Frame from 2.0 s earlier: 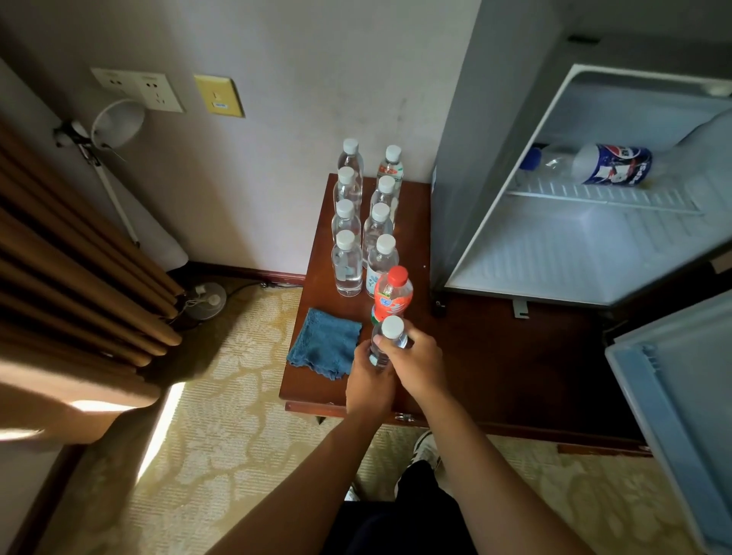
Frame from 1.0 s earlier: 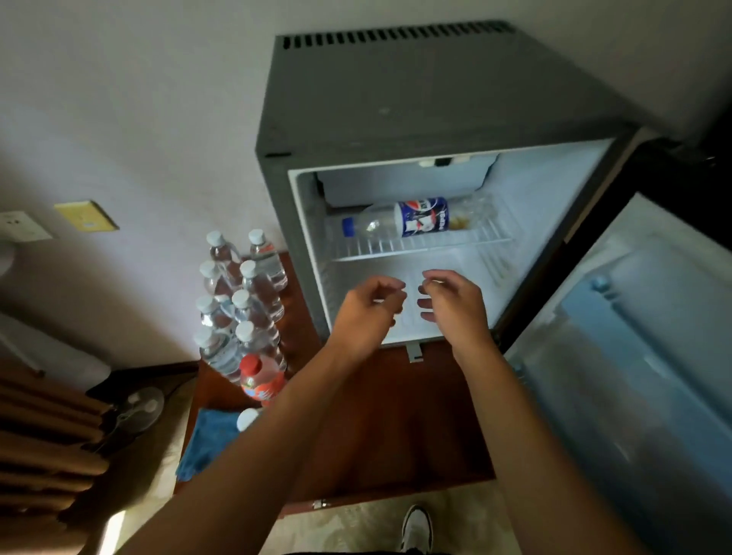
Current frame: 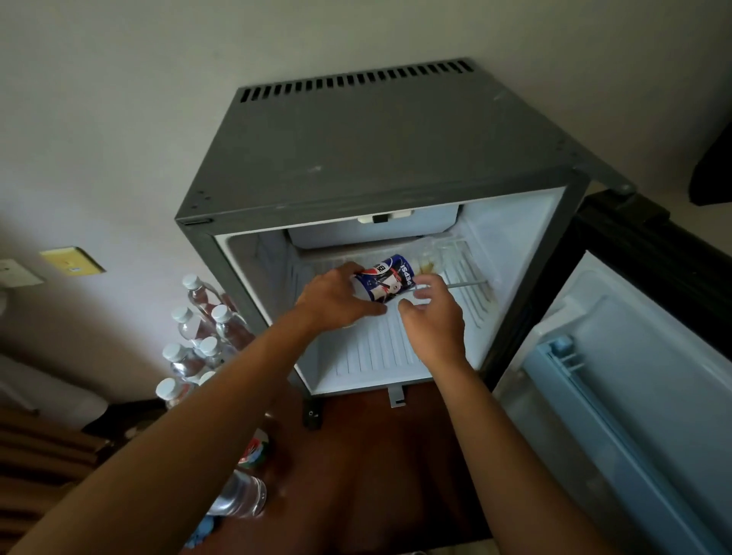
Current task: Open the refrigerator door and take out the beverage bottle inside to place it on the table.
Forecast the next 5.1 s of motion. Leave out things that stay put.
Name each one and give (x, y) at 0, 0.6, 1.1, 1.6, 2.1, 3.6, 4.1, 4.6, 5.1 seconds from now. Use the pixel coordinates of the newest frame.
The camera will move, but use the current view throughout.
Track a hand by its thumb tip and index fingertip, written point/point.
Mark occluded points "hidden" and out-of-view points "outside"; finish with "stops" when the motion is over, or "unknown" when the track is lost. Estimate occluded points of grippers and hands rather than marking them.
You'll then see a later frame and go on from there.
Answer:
Pepsi bottle with blue cap and label: (382, 280) (290, 379) (137, 403) (43, 358) (67, 280) (212, 268) (214, 268) (197, 267) (206, 268)
left hand: (384, 308)/(366, 271) (282, 411)/(279, 374) (44, 434)/(55, 394) outside outside (119, 314)/(133, 306) (126, 312)/(138, 307) (115, 323)/(125, 318) (85, 416)/(97, 407)
right hand: (403, 301)/(412, 278) (292, 405)/(288, 357) (116, 442)/(126, 379) outside outside/(10, 236) (185, 250)/(190, 244) (184, 248)/(191, 239) (159, 242)/(167, 227) (48, 332)/(59, 323)

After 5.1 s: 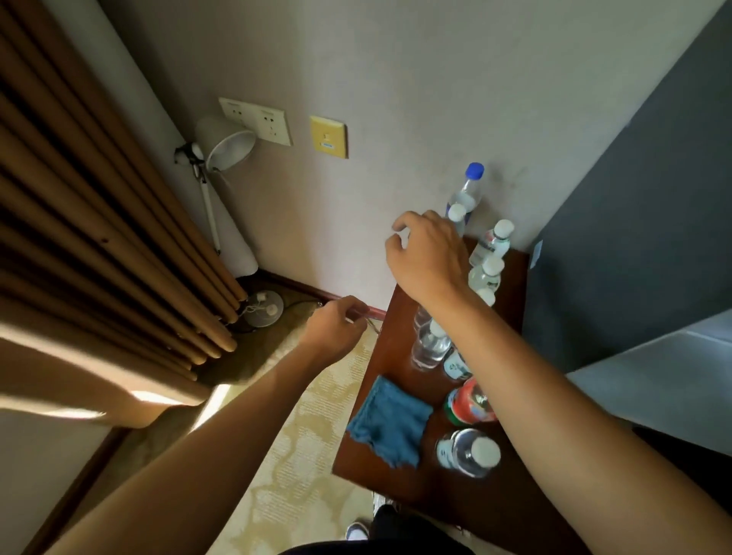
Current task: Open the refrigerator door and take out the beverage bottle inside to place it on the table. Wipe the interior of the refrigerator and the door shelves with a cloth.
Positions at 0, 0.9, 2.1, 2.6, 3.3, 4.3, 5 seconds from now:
blue cleaning cloth: (390, 420) (394, 410) (486, 317) (682, 400) (705, 300) (685, 254) (695, 276)
left hand: (364, 316)/(369, 309) (375, 416)/(365, 397) (497, 406)/(492, 395) (681, 413)/(702, 421) outside outside/(727, 244) outside
right hand: (398, 230)/(396, 220) (382, 430)/(385, 420) (497, 345)/(472, 320) outside/(725, 382) outside outside outside

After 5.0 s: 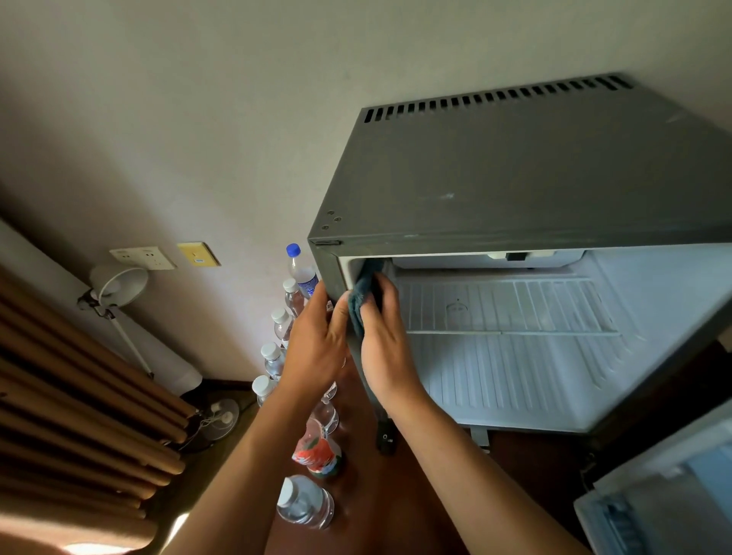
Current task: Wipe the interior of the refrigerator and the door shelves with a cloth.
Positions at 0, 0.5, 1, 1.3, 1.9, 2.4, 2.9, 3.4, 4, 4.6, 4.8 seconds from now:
blue cleaning cloth: (364, 291) (361, 277) (377, 282) (378, 284) (365, 273) (375, 286) (383, 289) (370, 272) (373, 284) (382, 284) (368, 283)
left hand: (347, 292)/(352, 283) (354, 295)/(354, 291) (372, 323)/(348, 280) (369, 322)/(347, 284) (371, 323)/(350, 286) (373, 323)/(350, 276) (368, 328)/(351, 288) (361, 327)/(349, 294) (375, 323)/(346, 283) (360, 338)/(350, 295) (359, 339)/(350, 294)
right hand: (365, 293)/(366, 263) (362, 254)/(350, 242) (375, 275)/(379, 254) (375, 294)/(379, 267) (368, 251)/(357, 251) (380, 257)/(368, 259) (371, 304)/(375, 278) (361, 269)/(362, 238) (377, 252)/(367, 254) (374, 288)/(378, 264) (362, 279)/(362, 250)

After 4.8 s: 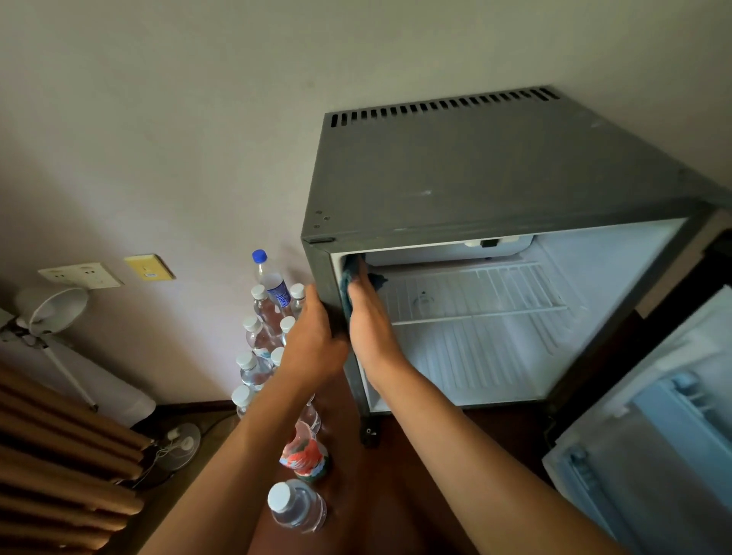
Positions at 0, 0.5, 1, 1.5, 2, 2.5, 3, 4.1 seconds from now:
blue cleaning cloth: (353, 279) (360, 283) (362, 285) (406, 262) (394, 292) (393, 286) (388, 299) (409, 287)
left hand: (346, 334)/(334, 292) (359, 322)/(333, 286) (364, 326)/(334, 292) (365, 324)/(338, 290) (365, 332)/(341, 292) stops
right hand: (349, 275)/(343, 248) (354, 249)/(338, 256) (356, 264)/(347, 264) (411, 259)/(411, 246) (374, 326)/(376, 288) (374, 304)/(378, 263) (387, 314)/(385, 295) (387, 297)/(386, 270)

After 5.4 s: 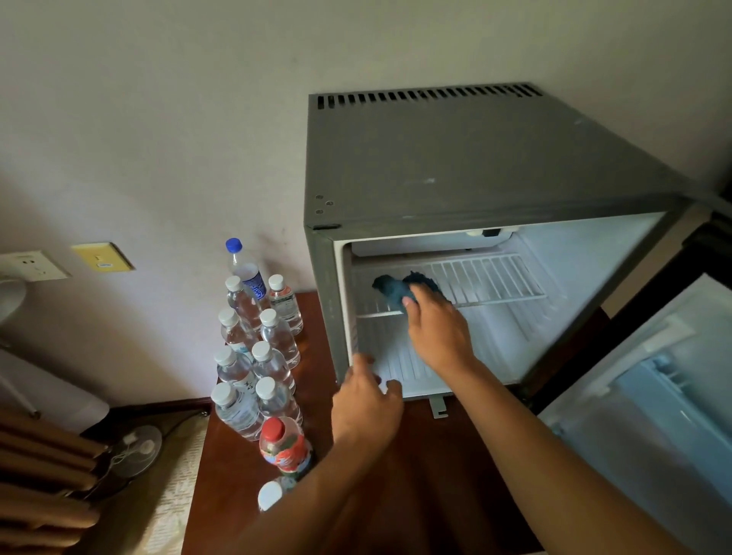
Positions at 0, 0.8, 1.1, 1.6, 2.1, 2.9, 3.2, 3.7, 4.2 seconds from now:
blue cleaning cloth: (403, 289) (424, 278) (421, 274) (426, 289) (428, 287) (436, 289) (487, 253) (455, 280) (446, 269)
left hand: (391, 376)/(373, 355) (386, 324)/(396, 303) (382, 345)/(389, 326) (384, 321)/(395, 295) (407, 317)/(391, 304) (412, 325)/(391, 302) (443, 313)/(422, 282) (434, 309)/(413, 285) (434, 328)/(412, 285)
right hand: (410, 295)/(409, 287) (407, 290)/(403, 266) (403, 285)/(398, 260) (417, 304)/(410, 290) (411, 303)/(406, 276) (434, 313)/(435, 299) (494, 260)/(502, 230) (437, 290)/(436, 265) (431, 276)/(426, 251)

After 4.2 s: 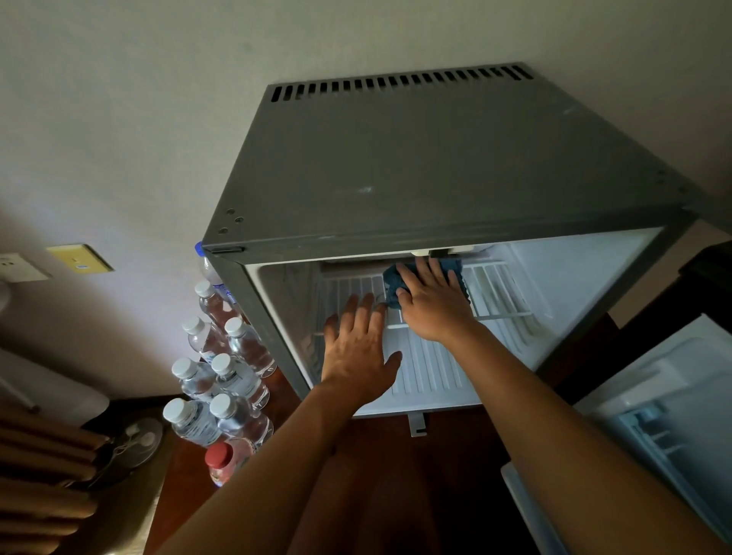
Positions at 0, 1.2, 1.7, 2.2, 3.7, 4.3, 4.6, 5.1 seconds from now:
blue cleaning cloth: (421, 279) (422, 283) (423, 290) (440, 302) (455, 286) (463, 300) (461, 287) (459, 282)
left hand: (402, 347)/(380, 298) (380, 365)/(379, 299) (380, 369)/(379, 298) (401, 340)/(382, 297) (422, 322)/(415, 289) stops
right hand: (402, 287)/(400, 259) (402, 292)/(403, 262) (405, 301)/(406, 275) (449, 304)/(445, 306) (440, 294)/(447, 269) (443, 312)/(454, 285) (440, 295)/(448, 266) (438, 291)/(449, 266)

